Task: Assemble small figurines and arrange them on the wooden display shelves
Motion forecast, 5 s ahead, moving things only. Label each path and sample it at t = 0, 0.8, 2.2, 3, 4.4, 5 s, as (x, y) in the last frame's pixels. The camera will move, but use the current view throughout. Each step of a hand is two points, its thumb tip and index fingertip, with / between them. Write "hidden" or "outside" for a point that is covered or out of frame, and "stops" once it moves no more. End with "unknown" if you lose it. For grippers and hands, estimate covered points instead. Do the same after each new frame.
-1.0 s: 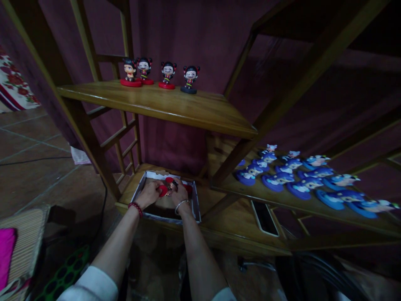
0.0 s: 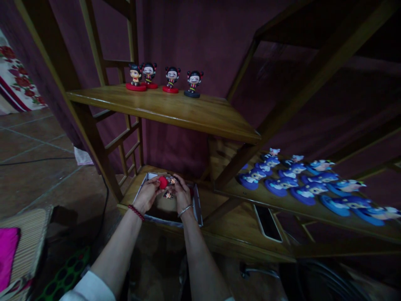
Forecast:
boy figurine with black hair and orange top: (171, 181) (171, 180) (171, 179) (175, 184) (92, 251) hidden
large round red base: (163, 182) (163, 180) (166, 183) (169, 187) (77, 282) hidden
left hand: (161, 182)/(164, 177) (161, 180)/(165, 175) (163, 183)/(168, 177) (168, 185)/(171, 183) (88, 232)/(104, 238) (84, 214)/(102, 212)

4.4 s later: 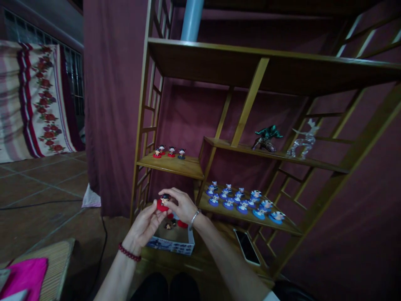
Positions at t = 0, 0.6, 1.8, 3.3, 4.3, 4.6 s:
boy figurine with black hair and orange top: (165, 200) (165, 193) (173, 196) (174, 193) (176, 191) (176, 188)
large round red base: (162, 206) (163, 198) (172, 202) (172, 199) (174, 197) (174, 194)
left hand: (159, 201)/(164, 201) (160, 195)/(164, 195) (170, 199)/(172, 197) (169, 196)/(172, 195) (169, 194)/(172, 191) (170, 191)/(173, 189)
right hand: (165, 202)/(159, 195) (165, 194)/(158, 188) (174, 197)/(166, 188) (171, 197)/(170, 194) (176, 195)/(174, 188) (176, 196)/(174, 185)

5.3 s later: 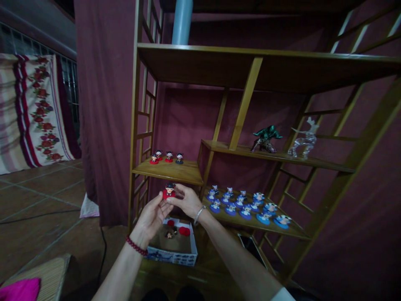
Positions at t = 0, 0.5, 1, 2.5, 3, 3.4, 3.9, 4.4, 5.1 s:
boy figurine with black hair and orange top: (170, 190) (172, 172) (171, 163) hidden (168, 159) stops
large round red base: (169, 196) (170, 177) (170, 168) hidden (167, 164) stops
left hand: (165, 195)/(166, 194) (167, 181)/(168, 179) (165, 174)/(166, 170) (164, 163)/(161, 161) stops
right hand: (167, 200)/(167, 191) (169, 181)/(170, 175) (166, 170)/(170, 167) unknown

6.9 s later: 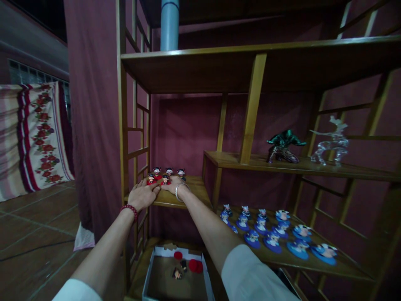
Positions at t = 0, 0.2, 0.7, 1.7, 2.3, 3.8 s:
left hand: (159, 187)/(159, 183) (158, 187)/(158, 184) (153, 190)/(154, 191) (161, 233)/(163, 211) (176, 289)/(177, 276) outside
right hand: (163, 189)/(165, 183) (164, 189)/(167, 182) (174, 192)/(175, 186) (170, 233)/(164, 227) (180, 284)/(175, 289) outside/(170, 296)

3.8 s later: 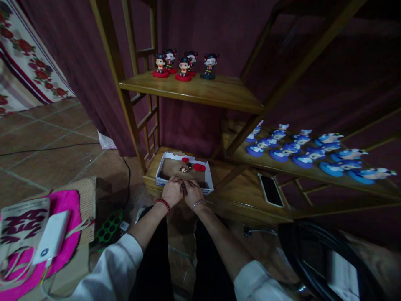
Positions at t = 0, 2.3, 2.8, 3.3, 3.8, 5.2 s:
girl figurine with hair buns and dark outfit: (189, 166) (189, 166) (189, 166) (189, 166) (189, 166) (181, 163)
small round black base: hidden hidden hidden (131, 185) (164, 172) hidden
right hand: (185, 190)/(181, 181) (177, 180)/(177, 180) (179, 182)/(179, 179) (178, 180)/(177, 180) (180, 177)/(176, 171) (189, 161)/(186, 161)

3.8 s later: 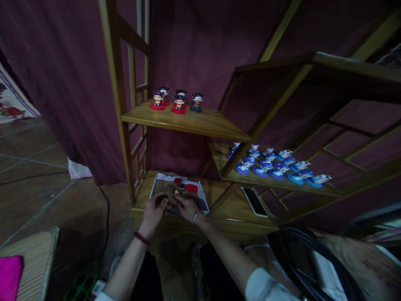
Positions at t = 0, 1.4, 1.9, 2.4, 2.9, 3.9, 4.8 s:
girl figurine with hair buns and dark outfit: (182, 187) (172, 186) (172, 185) (173, 189) (172, 190) (171, 185) (178, 186)
small round red base: (178, 181) (178, 181) (178, 181) (177, 181) (177, 183) (178, 191) (176, 190)
left hand: (165, 200)/(164, 194) (180, 187)/(179, 182) (178, 184)/(178, 178) (177, 187)/(176, 180) (176, 187)/(175, 182) (175, 183)/(176, 181) (185, 183)/(184, 182)
right hand: (177, 203)/(171, 197) (182, 183)/(179, 184) (181, 190)/(177, 188) (180, 187)/(176, 180) (180, 187)/(176, 182) (184, 186)/(179, 186) (182, 187)/(181, 182)

